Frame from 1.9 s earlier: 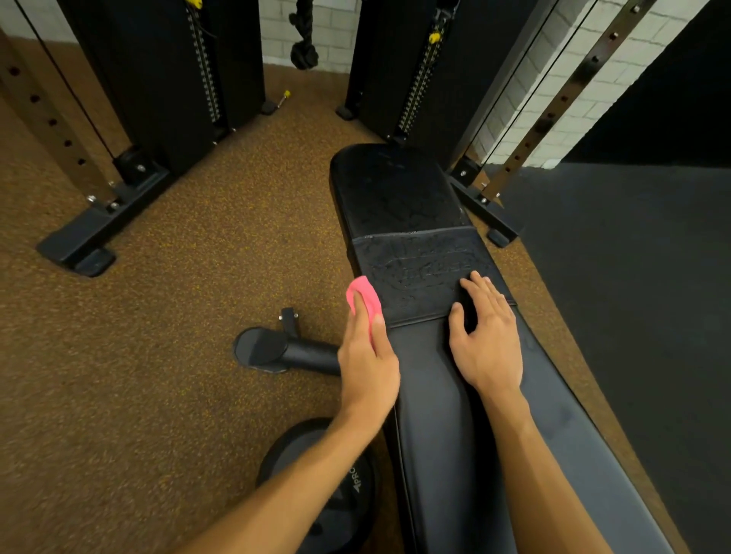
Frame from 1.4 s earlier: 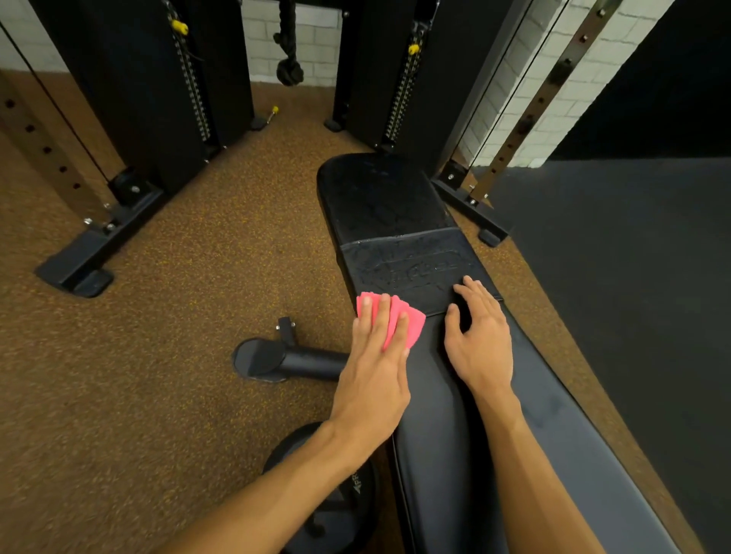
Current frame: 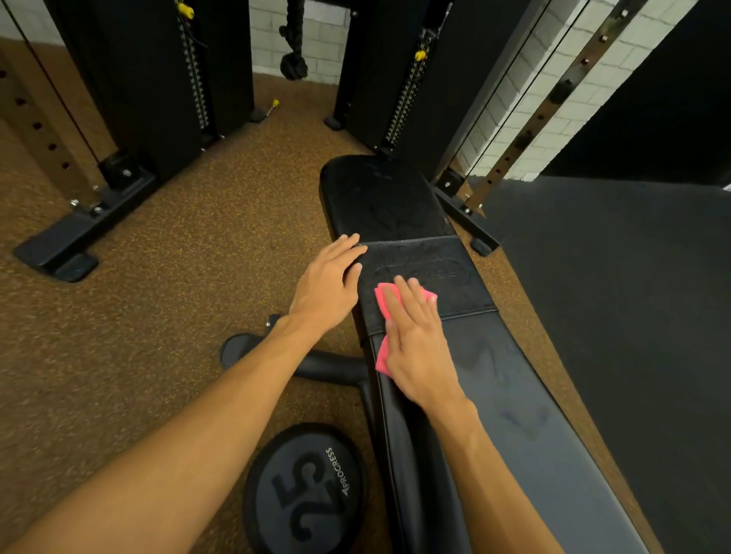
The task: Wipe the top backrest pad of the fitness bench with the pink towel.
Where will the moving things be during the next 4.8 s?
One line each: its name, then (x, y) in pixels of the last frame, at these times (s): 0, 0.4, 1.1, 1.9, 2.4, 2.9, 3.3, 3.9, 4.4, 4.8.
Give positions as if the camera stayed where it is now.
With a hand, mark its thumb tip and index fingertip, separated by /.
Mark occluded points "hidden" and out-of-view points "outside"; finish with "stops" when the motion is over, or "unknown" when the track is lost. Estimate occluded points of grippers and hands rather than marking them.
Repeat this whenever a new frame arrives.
pink towel: (401, 320) (392, 319) (434, 312) (466, 306) (456, 304) (462, 317) (465, 316) (470, 288) (458, 280) (457, 283)
left hand: (355, 263)/(361, 243) (354, 264)/(361, 244) (374, 262)/(373, 242) (394, 256)/(395, 237) (392, 256)/(394, 237) (393, 257)/(394, 239) (393, 258)/(394, 239) (393, 256)/(391, 232) stops
right hand: (397, 318)/(391, 280) (387, 316)/(379, 283) (427, 305)/(423, 273) (462, 299)/(456, 272) (449, 297)/(441, 270) (459, 313)/(451, 282) (461, 311)/(452, 281) (474, 281)/(476, 257) (454, 274)/(450, 248) (451, 275)/(448, 248)

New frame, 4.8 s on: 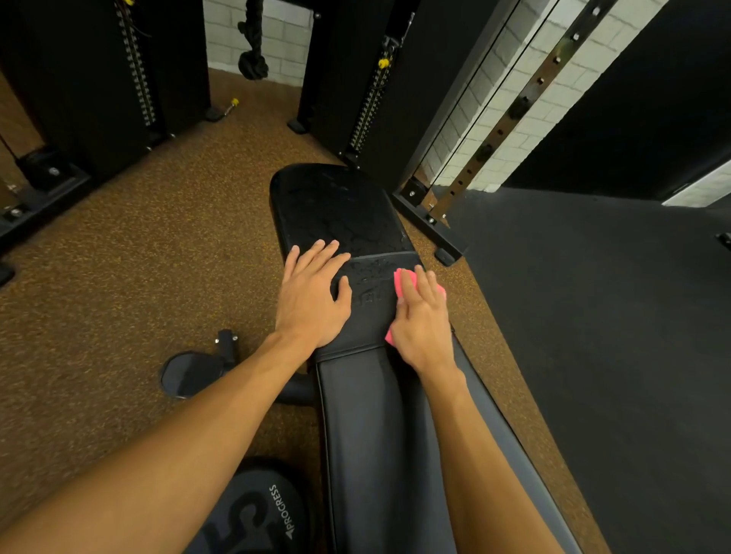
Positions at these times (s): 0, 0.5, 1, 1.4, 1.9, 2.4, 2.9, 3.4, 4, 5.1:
pink towel: (415, 304) (395, 318) (380, 333) (362, 331) (371, 321) (350, 313) (403, 333) (414, 301) (414, 280) (389, 301)
left hand: (344, 275)/(343, 250) (339, 273)/(343, 251) (323, 274)/(332, 249) (312, 274)/(318, 250) (307, 270)/(316, 249) (295, 267)/(310, 247) (317, 273)/(319, 247) (331, 272)/(335, 250) stops
right hand: (408, 296)/(406, 267) (390, 312)/(379, 282) (377, 329)/(362, 296) (359, 326)/(345, 292) (368, 314)/(358, 281) (343, 306)/(333, 274) (400, 327)/(393, 292) (410, 293)/(404, 265) (420, 273)/(420, 248) (387, 295)/(376, 267)

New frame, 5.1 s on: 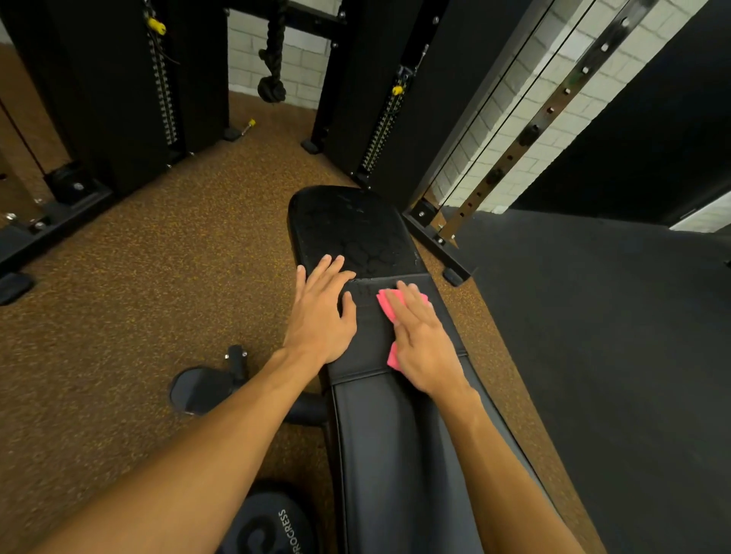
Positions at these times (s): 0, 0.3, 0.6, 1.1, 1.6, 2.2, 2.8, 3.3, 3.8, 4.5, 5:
pink towel: (403, 322) (388, 308) (398, 301) (375, 315) (363, 324) (402, 307) (387, 304) (348, 322) (351, 317) (335, 328) (326, 328)
left hand: (346, 290)/(350, 269) (345, 291)/(349, 268) (346, 290)/(349, 267) (329, 299)/(323, 270) (323, 306)/(320, 274) (322, 305)/(318, 273) (318, 307)/(317, 272) (301, 306)/(311, 284) (366, 294)/(354, 265) (326, 313)/(293, 291) (317, 305)/(292, 298)
right hand: (402, 316)/(391, 287) (384, 304)/(374, 275) (391, 296)/(387, 267) (369, 311)/(357, 280) (359, 319)/(347, 287) (396, 301)/(393, 273) (379, 303)/(377, 270) (373, 327)/(369, 299) (408, 318)/(404, 295) (402, 303)/(402, 290) (397, 302)/(399, 290)

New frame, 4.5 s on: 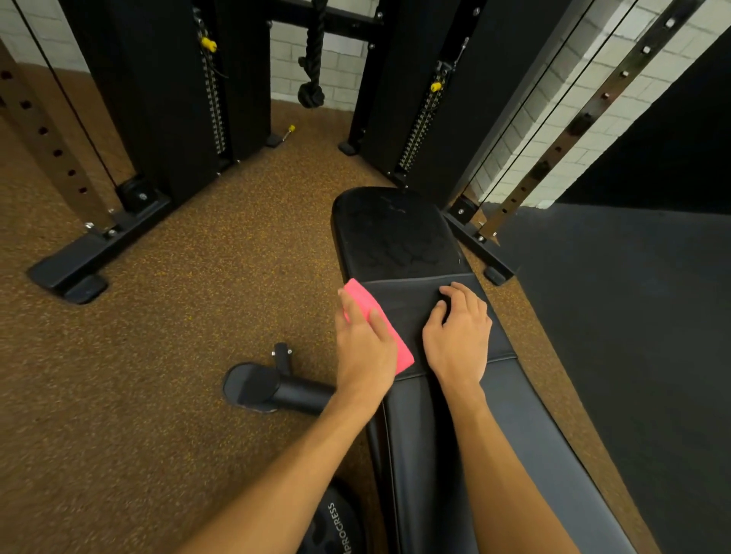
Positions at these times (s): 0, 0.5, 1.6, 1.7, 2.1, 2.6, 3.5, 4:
pink towel: (378, 327) (368, 326) (352, 271) (352, 268) (355, 289) (343, 250) (342, 215) (342, 226)
left hand: (369, 311)/(337, 290) (360, 303)/(335, 297) (343, 254)/(328, 239) (343, 253)/(328, 235) (342, 272)/(331, 265) (329, 225)/(323, 214) (334, 192)/(337, 186) (334, 205)/(330, 191)
right hand: (444, 302)/(444, 289) (439, 301)/(441, 289) (436, 297)/(438, 282) (436, 297)/(440, 282) (434, 300)/(443, 281) (414, 286)/(433, 271) (414, 279)/(428, 265) (413, 278)/(427, 264)

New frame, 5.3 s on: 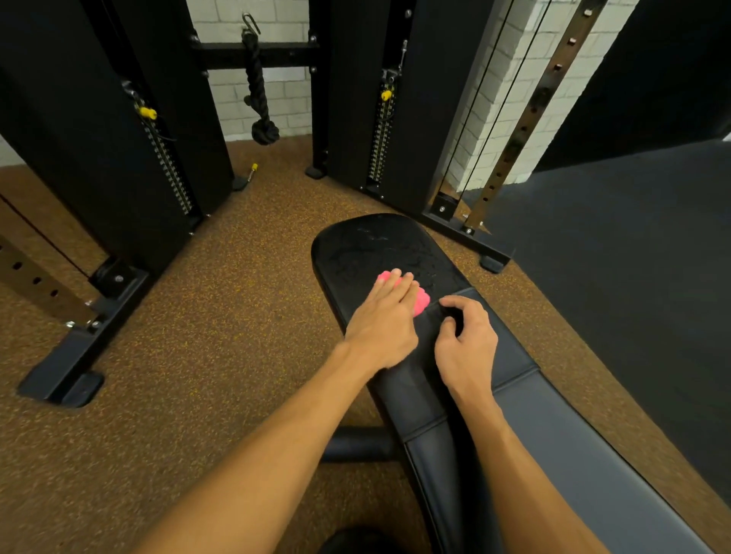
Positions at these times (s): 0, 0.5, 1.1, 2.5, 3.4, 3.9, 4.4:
pink towel: (402, 299) (382, 303) (395, 295) (443, 281) (437, 285) (425, 274) (421, 272)
left hand: (408, 317)/(412, 273) (377, 314)/(379, 286) (388, 304)/(395, 277) (367, 259)/(366, 242) (360, 256)/(359, 236) stops
right hand: (449, 323)/(441, 304) (455, 322)/(444, 305) (455, 319)/(446, 303) (444, 284)/(454, 265) (426, 281)/(435, 254) (414, 272)/(418, 243) (408, 272)/(412, 242)

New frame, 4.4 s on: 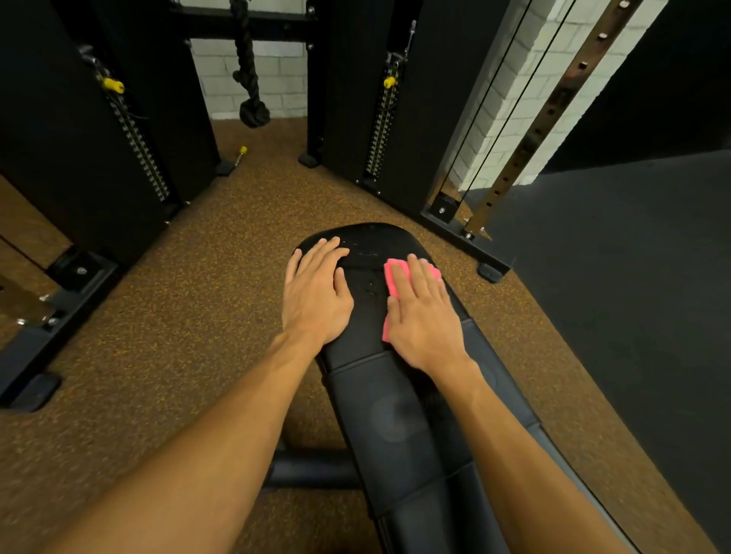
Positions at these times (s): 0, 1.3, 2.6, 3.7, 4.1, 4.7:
pink towel: (409, 295) (404, 278) (387, 267) (402, 286) (403, 251) (349, 244)
left hand: (335, 268)/(340, 246) (327, 245)/(328, 225) (323, 245)/(326, 226) (321, 246)/(326, 227) (322, 246)/(327, 226) (317, 245)/(313, 225)
right hand: (394, 294)/(401, 258) (394, 268)/(402, 244) (380, 263)/(373, 238) (389, 285)/(395, 252) (401, 235)/(409, 232) (341, 227)/(338, 225)

